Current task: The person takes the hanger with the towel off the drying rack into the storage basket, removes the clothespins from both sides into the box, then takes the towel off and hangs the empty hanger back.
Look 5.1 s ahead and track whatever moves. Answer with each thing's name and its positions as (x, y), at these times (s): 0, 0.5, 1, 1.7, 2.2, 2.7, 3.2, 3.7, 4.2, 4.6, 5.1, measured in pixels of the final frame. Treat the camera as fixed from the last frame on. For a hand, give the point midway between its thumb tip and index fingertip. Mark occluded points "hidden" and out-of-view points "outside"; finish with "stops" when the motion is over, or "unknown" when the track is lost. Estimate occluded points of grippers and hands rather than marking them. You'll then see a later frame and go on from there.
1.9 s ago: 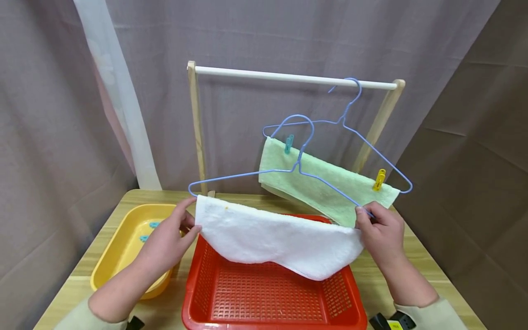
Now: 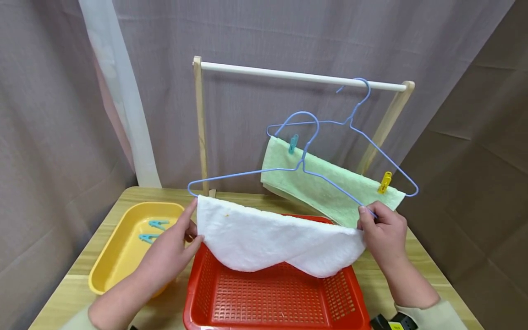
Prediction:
blue wire hanger: (298, 172) (301, 172) (306, 170) (310, 164) (304, 167) (304, 167) (301, 174) stops
left hand: (211, 217) (215, 218) (218, 219) (221, 221) (218, 226) (218, 229) (212, 216) (209, 209) (212, 211) (213, 212) (215, 217)
right hand: (370, 213) (375, 214) (379, 214) (383, 212) (378, 212) (376, 213) (380, 218) stops

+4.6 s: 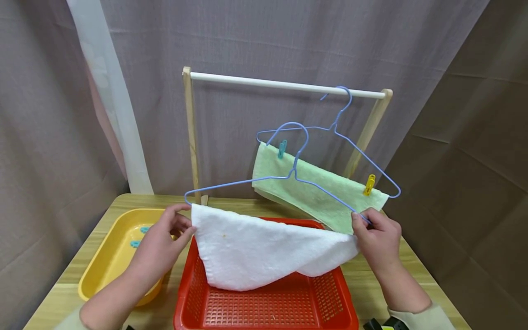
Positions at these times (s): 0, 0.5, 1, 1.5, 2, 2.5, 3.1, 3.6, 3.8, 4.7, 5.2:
left hand: (203, 218) (205, 223) (209, 227) (212, 232) (213, 238) (214, 241) (214, 245) (212, 246) (212, 246) (211, 249) (208, 246)

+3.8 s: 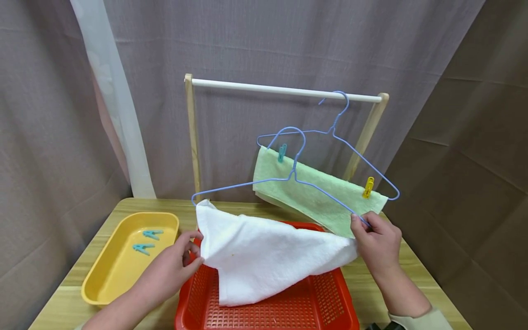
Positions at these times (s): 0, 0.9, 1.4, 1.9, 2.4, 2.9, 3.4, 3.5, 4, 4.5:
left hand: (214, 249) (213, 252) (209, 249) (205, 233) (210, 221) (212, 215) (216, 221) (217, 223) (220, 234) (225, 245)

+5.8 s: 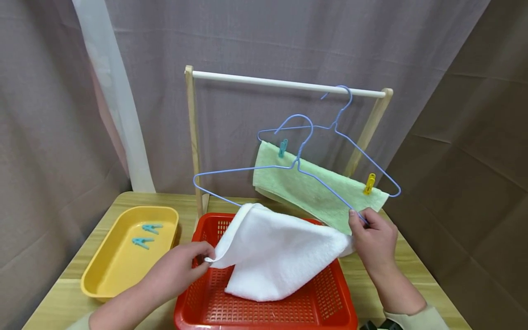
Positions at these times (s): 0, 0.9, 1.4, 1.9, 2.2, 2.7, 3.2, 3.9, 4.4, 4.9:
white towel: (278, 250) (278, 252) (277, 253) (277, 256) (275, 257) (275, 257) (273, 257) stops
blue wire hanger: (293, 173) (288, 172) (280, 175) (277, 179) (275, 180) stops
left hand: (222, 261) (222, 264) (239, 240) (247, 224) (245, 225) (243, 227) (240, 231) (235, 237) (232, 237) (231, 240)
right hand: (362, 219) (357, 219) (352, 220) (350, 224) stops

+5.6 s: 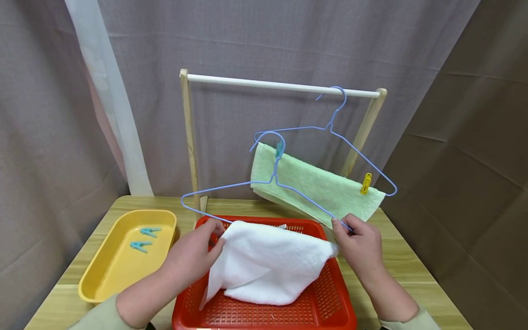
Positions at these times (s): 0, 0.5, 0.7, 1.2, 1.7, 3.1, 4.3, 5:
white towel: (268, 261) (269, 261) (269, 262) (269, 261) (269, 260) (264, 279) stops
blue wire hanger: (272, 186) (272, 186) (272, 186) (273, 186) (276, 185) (286, 186) (284, 167) (283, 132)
left hand: (234, 236) (240, 232) (240, 232) (238, 235) (237, 240) (235, 261) (216, 213) (202, 169)
right hand: (346, 228) (346, 228) (345, 227) (347, 227) (348, 227) (356, 227) (358, 206) (350, 166)

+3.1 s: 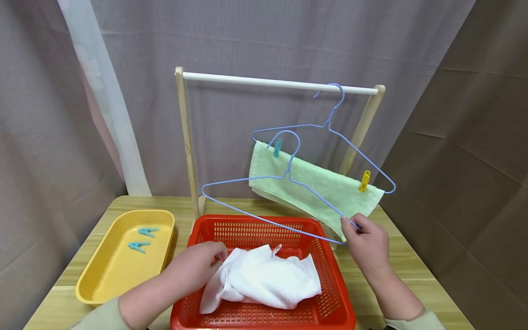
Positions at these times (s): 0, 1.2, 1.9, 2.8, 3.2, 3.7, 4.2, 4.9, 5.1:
blue wire hanger: (285, 184) (282, 166) (281, 130) (260, 112) (252, 120) (248, 128) (249, 130) (248, 131) (246, 133)
left hand: (234, 260) (213, 213) (199, 168) (201, 160) stops
right hand: (355, 226) (357, 204) (349, 164) (324, 148) (315, 153) (309, 158) (309, 160) (314, 163) (320, 167)

